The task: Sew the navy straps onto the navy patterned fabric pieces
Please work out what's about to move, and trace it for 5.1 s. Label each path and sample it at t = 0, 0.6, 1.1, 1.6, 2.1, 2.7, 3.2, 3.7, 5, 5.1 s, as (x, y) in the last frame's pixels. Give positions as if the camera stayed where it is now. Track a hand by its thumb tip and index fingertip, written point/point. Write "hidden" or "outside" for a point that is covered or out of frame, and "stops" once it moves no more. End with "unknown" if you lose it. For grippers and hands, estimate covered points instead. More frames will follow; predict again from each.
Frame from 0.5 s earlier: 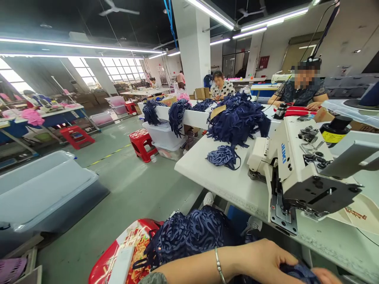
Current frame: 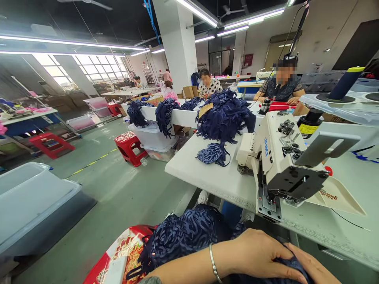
navy patterned bra piece: (281, 267) (268, 251) (283, 236) (286, 237) (286, 236) (285, 247) (247, 249) (195, 233) (212, 218) (212, 218)
navy patterned bra piece: hidden hidden hidden hidden hidden hidden hidden (262, 268) (290, 265) (290, 264)
left hand: outside/(274, 267) (273, 220)/(254, 230) (265, 220)/(277, 214) (269, 219)/(275, 210) (271, 219)/(276, 209) (269, 218)/(278, 209) (231, 223)/(230, 206) (180, 255)/(185, 225) (289, 238)/(287, 248) (290, 238)/(287, 247)

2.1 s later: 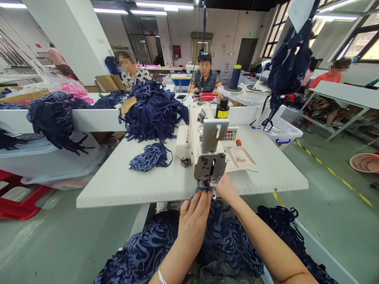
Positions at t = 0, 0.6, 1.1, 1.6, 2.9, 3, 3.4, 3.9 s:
navy patterned bra piece: (213, 222) (212, 236) (186, 258) (141, 270) (149, 247) stops
navy patterned bra piece: hidden hidden hidden (215, 246) (223, 241) (223, 241) (222, 232) (223, 230)
left hand: (207, 207)/(211, 194) (206, 207)/(211, 193) (177, 231)/(175, 212) outside/(129, 266) (220, 218)/(220, 226) (220, 217)/(220, 225) (193, 214)/(208, 198) (197, 213)/(208, 194)
right hand: (209, 176)/(204, 173) (211, 202)/(215, 209) (218, 237)/(214, 252) (209, 229)/(210, 223) (229, 206)/(221, 207) (228, 204)/(221, 206) (210, 179)/(209, 180) (209, 175)/(204, 173)

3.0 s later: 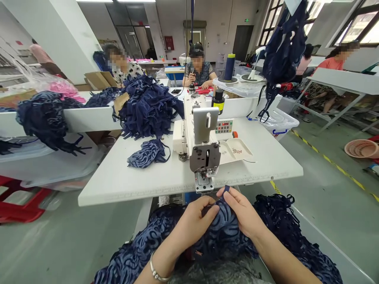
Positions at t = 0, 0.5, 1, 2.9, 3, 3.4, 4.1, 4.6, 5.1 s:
navy patterned bra piece: (220, 226) (220, 219) (220, 217) (182, 235) (192, 247) (219, 240) (205, 210) (210, 210) (210, 208)
left hand: (217, 205)/(217, 213) (192, 205)/(206, 189) (196, 204)/(205, 186) (171, 211)/(171, 199) (206, 229)/(203, 211) (222, 223)/(218, 223) (196, 186)/(198, 183) (202, 197)/(207, 185) (203, 195)/(206, 183)
right hand: (224, 193)/(218, 195) (207, 170)/(206, 172) (206, 167)/(201, 166) unknown

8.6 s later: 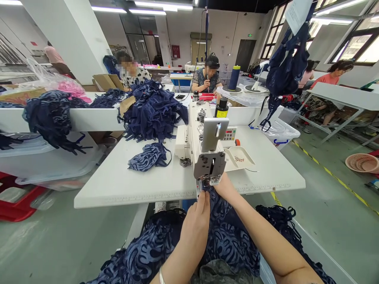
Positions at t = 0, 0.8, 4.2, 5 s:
navy patterned bra piece: (222, 229) (222, 227) (206, 230) (212, 222)
left hand: (200, 215)/(212, 196) (201, 208)/(208, 194) (208, 213)/(215, 201) (205, 204)/(210, 192)
right hand: (208, 174)/(202, 171) (208, 172)/(205, 170) (194, 181)/(195, 180) (208, 176)/(207, 176)

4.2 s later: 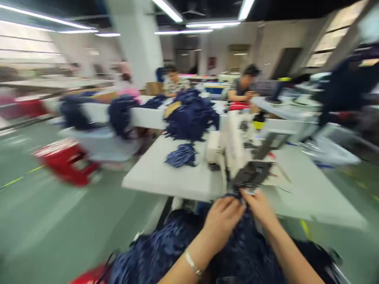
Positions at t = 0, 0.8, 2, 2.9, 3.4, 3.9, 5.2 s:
navy patterned bra piece: (237, 237) (268, 224) (271, 220) (220, 236) (180, 236) (195, 221) (195, 221)
navy patterned bra piece: hidden hidden hidden hidden (248, 256) (254, 265) (255, 237)
left hand: (241, 221)/(248, 211) (237, 211)/(244, 200) (238, 210)/(243, 201) (169, 220)/(177, 200) (158, 260)/(156, 240) (237, 248)/(237, 241) (223, 216)/(238, 202)
right hand: (227, 185)/(226, 184) (242, 183)/(240, 184) (248, 188)/(245, 190) (242, 231)/(236, 235) (241, 252)/(243, 253) (260, 255)/(267, 267) (243, 182)/(238, 178)

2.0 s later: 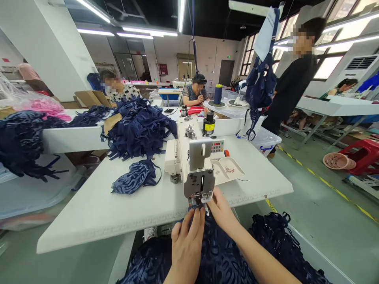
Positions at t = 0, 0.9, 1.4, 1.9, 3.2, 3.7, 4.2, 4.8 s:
navy patterned bra piece: (210, 241) outside outside (141, 275) stops
navy patterned bra piece: hidden hidden (225, 260) (227, 273) (220, 246) (220, 246) (222, 249) (205, 254)
left hand: (199, 224)/(204, 211) (115, 283)/(126, 247) outside (210, 262)/(211, 252) (188, 237)/(202, 214) (203, 239)/(206, 211) (206, 231)/(205, 213) (183, 248)/(184, 252)
right hand: (207, 196)/(206, 197) (208, 246)/(205, 251) (218, 261)/(220, 261) (229, 259)/(237, 268) (202, 190)/(197, 188) (200, 190)/(195, 186) (205, 189)/(204, 186) (220, 259)/(227, 259)

